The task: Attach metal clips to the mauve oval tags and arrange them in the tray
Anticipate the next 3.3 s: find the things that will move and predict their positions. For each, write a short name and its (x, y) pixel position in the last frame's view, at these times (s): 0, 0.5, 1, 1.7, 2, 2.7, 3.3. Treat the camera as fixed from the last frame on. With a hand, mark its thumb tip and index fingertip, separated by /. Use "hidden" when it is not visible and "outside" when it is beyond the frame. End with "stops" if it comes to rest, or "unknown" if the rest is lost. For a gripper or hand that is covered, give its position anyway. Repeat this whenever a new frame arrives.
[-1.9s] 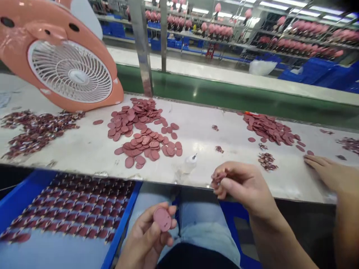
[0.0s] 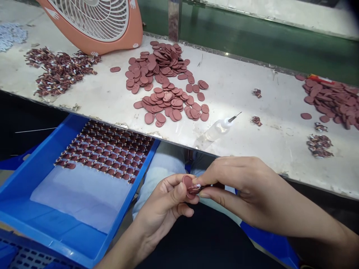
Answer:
mauve oval tag: (188, 185) (189, 183) (188, 182) (194, 197) (193, 208) (184, 195) (171, 178)
small maroon and silver clip: (195, 188) (192, 186) (190, 186) (203, 213) (209, 235) (197, 214) (182, 181)
left hand: (187, 183)/(191, 189) (190, 182)/(190, 184) (191, 181)/(189, 183) (194, 202)/(197, 190) (197, 227)/(196, 201) (181, 199)/(191, 189) (158, 172)/(182, 176)
right hand: (202, 193)/(195, 193) (202, 190)/(202, 196) (202, 188)/(194, 190) (215, 214)/(203, 214) (214, 237)/(202, 231) (200, 218)/(183, 192) (178, 183)/(170, 178)

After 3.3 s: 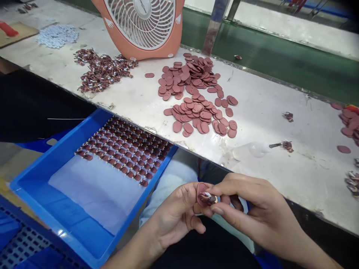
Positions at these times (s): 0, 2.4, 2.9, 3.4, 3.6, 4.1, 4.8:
mauve oval tag: (188, 128) (188, 128) (188, 128) (187, 119) (186, 115) (226, 173) (203, 182)
small maroon and silver clip: (238, 58) (285, 75) (299, 79) (280, 132) stops
translucent needle-tip glue bottle: (251, 151) (251, 151) (251, 151) (251, 151) (251, 151) (278, 172) (251, 181)
left hand: (193, 187)/(210, 193) (150, 147)/(148, 139) (180, 142)/(184, 130) (192, 126)/(189, 126) (192, 121)/(191, 118) (227, 167)/(230, 176) (214, 183)/(203, 169)
right hand: (214, 203)/(208, 197) (292, 64)/(292, 68) (328, 56)/(299, 80) (294, 138)/(285, 136) (254, 156)/(266, 139) (249, 176)/(248, 175) (258, 186)/(233, 167)

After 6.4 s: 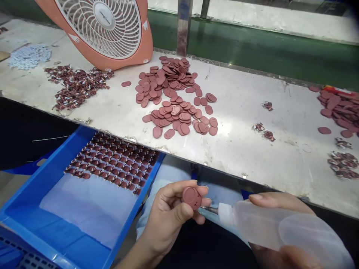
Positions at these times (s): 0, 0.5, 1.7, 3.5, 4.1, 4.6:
mauve oval tag: (192, 198) (190, 198) (189, 198) hidden (201, 210) (198, 220)
small maroon and silver clip: (259, 128) (259, 128) (259, 128) (269, 119) (240, 198) (209, 215)
translucent needle-tip glue bottle: (286, 232) (290, 232) (283, 224) (226, 144) stops
right hand: (291, 248)/(261, 200) (303, 265)/(256, 206) (286, 241)/(258, 197) (258, 116)/(259, 116) (243, 205)/(237, 195) (214, 226)/(209, 224)

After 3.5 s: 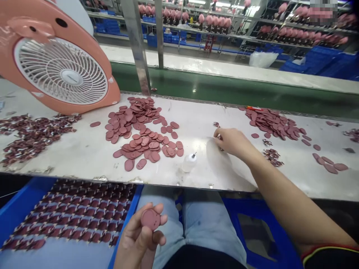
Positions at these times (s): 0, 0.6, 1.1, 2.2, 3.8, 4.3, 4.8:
mauve oval tag: hidden (170, 234) (167, 246) (167, 238) (162, 252) (167, 241) (168, 239)
small maroon and silver clip: (218, 137) (188, 214) (163, 244) (161, 239) (156, 268) (164, 252) (165, 248)
right hand: (210, 136)/(212, 135) (196, 216)/(189, 209) (178, 245)/(171, 244) (175, 239)/(172, 244) outside/(171, 264) (178, 249)/(171, 250) (177, 246)/(167, 248)

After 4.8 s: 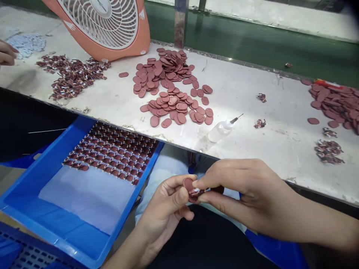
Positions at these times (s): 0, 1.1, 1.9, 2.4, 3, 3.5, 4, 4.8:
mauve oval tag: (190, 188) (184, 185) (179, 168) (145, 165) (85, 174) (89, 174) hidden hidden
small maroon and silver clip: (196, 192) (188, 183) (185, 171) (138, 170) (76, 178) (81, 177) hidden hidden
translucent needle-tip glue bottle: (220, 131) (220, 131) (220, 131) (220, 131) (220, 131) (220, 131) (220, 131) (224, 147)
left hand: (190, 188)/(192, 180) (176, 178)/(184, 186) (167, 170)/(177, 166) (137, 171)/(139, 172) (85, 174)/(81, 175) (89, 173)/(85, 172) (99, 150)/(93, 145) (155, 144)/(160, 140)
right hand: (203, 196)/(192, 194) (190, 189)/(184, 185) (187, 174)/(182, 172) (151, 187)/(144, 179) (178, 177)/(174, 174) (181, 175)/(176, 172) (222, 152)/(247, 131) (204, 151)/(209, 144)

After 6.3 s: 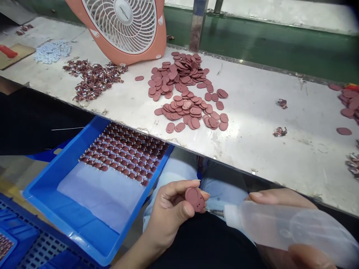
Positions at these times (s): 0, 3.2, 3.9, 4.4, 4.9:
mauve oval tag: (195, 200) (180, 184) (192, 187) (200, 189) (205, 204)
small maroon and silver clip: (280, 132) (280, 132) (279, 130) (267, 164) (215, 201)
translucent needle-tip glue bottle: (292, 230) (238, 133) (230, 133) stops
left hand: (191, 207)/(194, 186) (181, 187)/(177, 172) unknown
right hand: (300, 247)/(265, 199) (234, 145)/(243, 121) (283, 128)/(283, 124) (278, 159)/(259, 158) (221, 208)/(214, 201)

